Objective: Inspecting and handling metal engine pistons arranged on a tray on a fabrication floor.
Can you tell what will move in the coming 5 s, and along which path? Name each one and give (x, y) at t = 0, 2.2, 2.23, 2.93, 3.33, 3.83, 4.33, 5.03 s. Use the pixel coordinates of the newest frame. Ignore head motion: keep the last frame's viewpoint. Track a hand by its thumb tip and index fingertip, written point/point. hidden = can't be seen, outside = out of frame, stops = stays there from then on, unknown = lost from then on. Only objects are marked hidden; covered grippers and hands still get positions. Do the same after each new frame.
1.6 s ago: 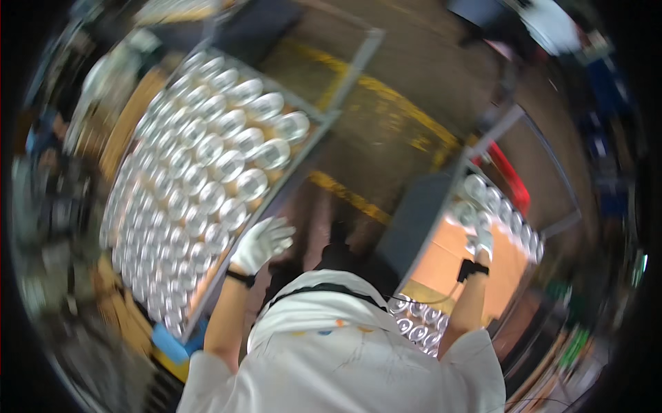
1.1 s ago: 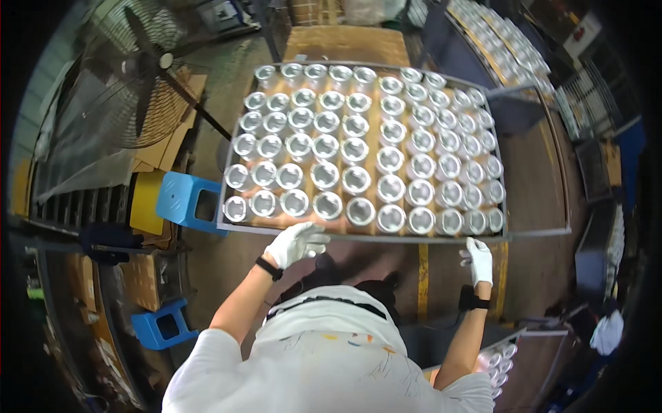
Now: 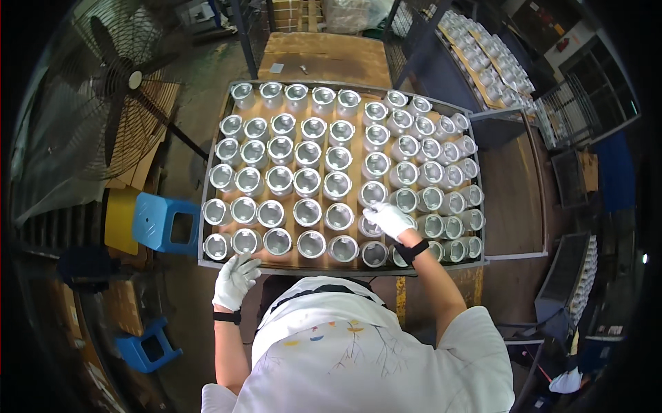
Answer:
left hand: (233, 257)/(250, 255) (250, 249)/(267, 249) (256, 246)/(273, 247) (325, 229)/(345, 245) (322, 226)/(343, 240) (325, 221)/(348, 233) (321, 221)/(340, 216) (319, 224)/(337, 226)
right hand: (366, 211)/(370, 215) (342, 263)/(352, 263) (344, 261)/(353, 263) (351, 260)/(345, 250) (349, 254)/(343, 249) (355, 245)/(348, 234) (355, 239)/(354, 224) (355, 224)/(351, 217)

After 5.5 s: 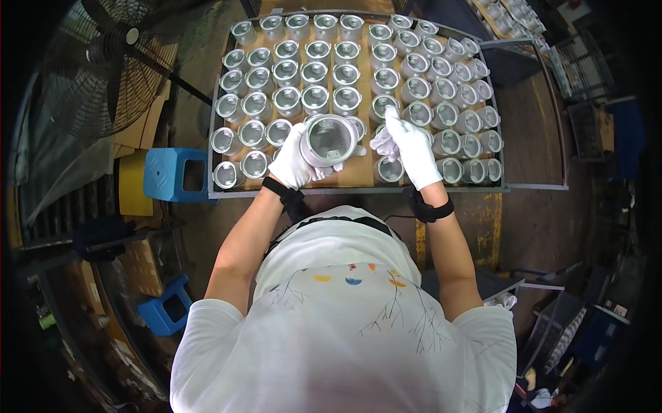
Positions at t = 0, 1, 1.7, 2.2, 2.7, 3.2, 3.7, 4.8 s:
silver metal piston: (328, 140) (354, 168) stops
silver metal piston: (356, 128) (356, 128) (348, 130) (344, 139) (348, 156) (327, 151) (324, 150) (311, 149)
left hand: (330, 136)/(342, 126) (291, 157)/(313, 159) (268, 166)/(289, 166) (323, 131)/(347, 143) (327, 135)/(356, 148) (308, 128)/(331, 123) (308, 123)/(337, 124) (304, 126)/(329, 127)
right hand: (390, 113)/(379, 138) (360, 166)/(364, 170) (353, 137)/(354, 134) (367, 132)/(360, 127) (368, 139)/(362, 133) (356, 148)/(356, 134) (351, 140)/(344, 133) (366, 114)/(366, 129)

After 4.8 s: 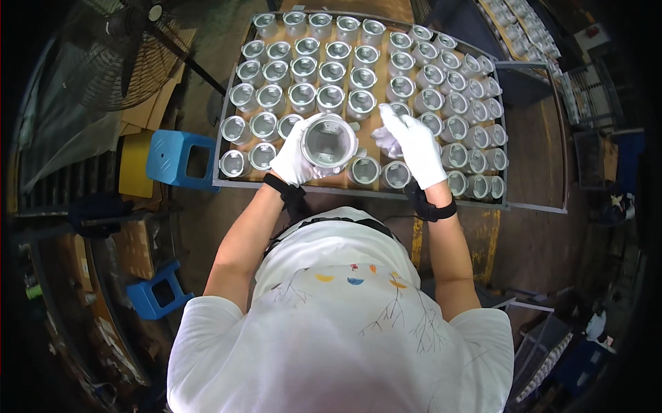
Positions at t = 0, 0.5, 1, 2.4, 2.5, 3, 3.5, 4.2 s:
silver metal piston: (328, 142) (356, 160) (363, 137) (366, 143) stops
silver metal piston: (361, 103) (361, 103) (361, 103) (371, 123) (372, 129) (366, 136) (359, 128) (348, 127)
left hand: (319, 121)/(343, 125) (340, 140)/(361, 158) (303, 145)/(324, 157) (333, 120)/(354, 129) (344, 120)/(367, 132) (347, 120)/(377, 135) (334, 109)/(356, 111) (326, 111)/(351, 115)
right hand: (384, 116)/(381, 131) (364, 148)/(367, 146) (371, 136)/(374, 138) (387, 116)/(377, 111) (388, 120)/(377, 113) (387, 130)/(374, 122) (375, 144)/(372, 123) (369, 144)/(367, 135)

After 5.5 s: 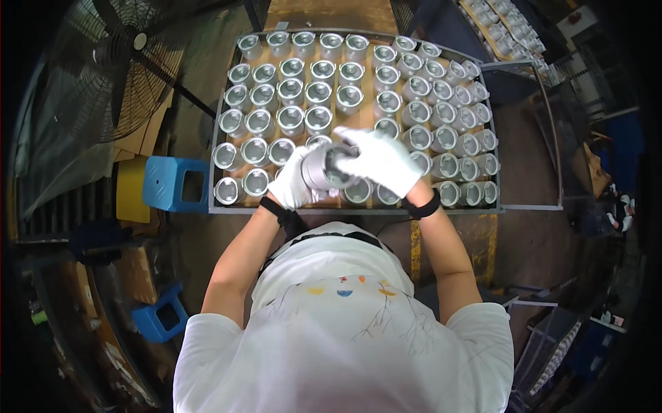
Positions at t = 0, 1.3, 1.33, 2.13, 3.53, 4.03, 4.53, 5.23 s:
silver metal piston: (331, 166) (356, 130) stops
silver metal piston: (349, 98) (349, 97) (351, 98) (359, 127) (341, 149) (348, 156) (281, 151) (298, 145)
left hand: (318, 146)/(339, 149) (249, 183)/(270, 182) (247, 184)/(269, 182) (315, 140)/(339, 149) (324, 129)/(352, 135) (326, 138)/(345, 139) (284, 134)/(309, 133) (294, 126)/(316, 128)
right hand: (344, 160)/(345, 135) (345, 106)/(347, 106) (346, 104)/(348, 105) (373, 126)/(364, 120) (362, 152)/(363, 146) (364, 136)/(350, 118) (357, 110)/(350, 136) (338, 124)/(342, 146)

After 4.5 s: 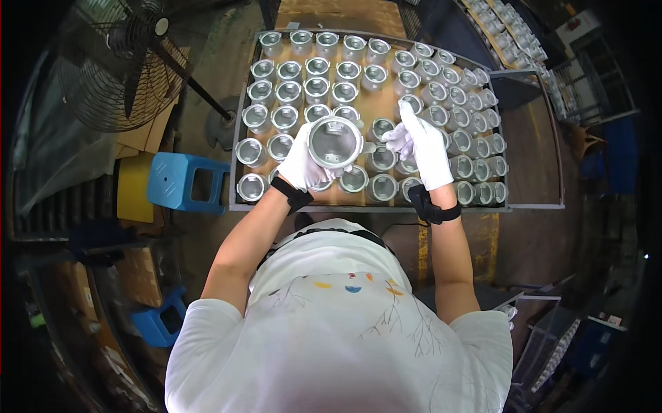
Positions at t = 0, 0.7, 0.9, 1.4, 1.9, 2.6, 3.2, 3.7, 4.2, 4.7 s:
silver metal piston: (335, 142) (342, 139) (354, 131) (387, 91) (378, 106) (381, 101) stops
silver metal piston: (373, 76) (373, 76) (373, 76) (373, 76) (373, 76) (374, 81) (378, 106) (367, 125) (364, 123) (357, 130)
left hand: (328, 127)/(351, 127) (329, 121)/(351, 125) (336, 117)/(357, 120) (342, 124)/(362, 131) (318, 147)/(338, 150) (302, 172)/(321, 169) (345, 110)/(368, 122) (351, 108)/(378, 118) (344, 110)/(357, 109) (335, 107)/(360, 113)
right hand: (404, 108)/(393, 133) (382, 120)/(379, 142) (362, 132)/(369, 142) (393, 96)/(394, 100) (380, 107)/(385, 110) (378, 79)/(379, 82) (390, 102)/(380, 96) (381, 122)/(370, 115) (377, 130)/(379, 123) (363, 127)/(368, 122)

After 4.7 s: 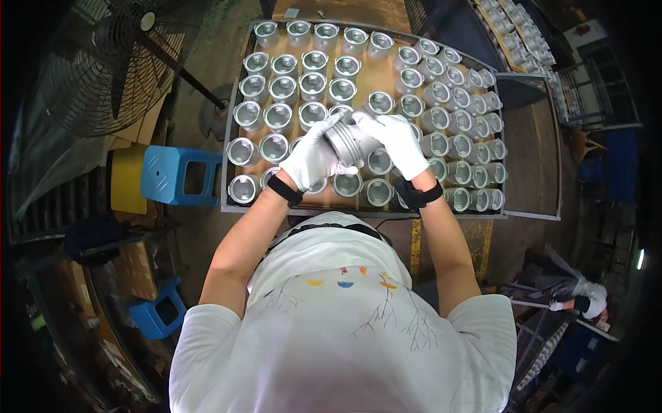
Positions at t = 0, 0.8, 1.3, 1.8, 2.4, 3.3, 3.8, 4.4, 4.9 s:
silver metal piston: (353, 140) (351, 130) (383, 82) (380, 82) (381, 76) stops
silver metal piston: (346, 67) (346, 67) (346, 67) (346, 67) (346, 66) (374, 106) (365, 136) (350, 131) (349, 138)
left hand: (330, 114)/(357, 120) (350, 125)/(360, 114) (342, 125)/(365, 133) (291, 168)/(313, 165) (290, 175)/(310, 171) (331, 119)/(358, 129) (343, 119)/(374, 129) (333, 118)/(346, 113) (319, 116)/(350, 119)
right hand: (359, 136)/(365, 131) (377, 119)/(377, 137) (394, 82)/(393, 87) (386, 81)/(390, 85) (345, 75)/(346, 75) (383, 98)/(377, 95) (375, 130)/(365, 121) (370, 135)/(373, 129) (366, 120)/(365, 116)

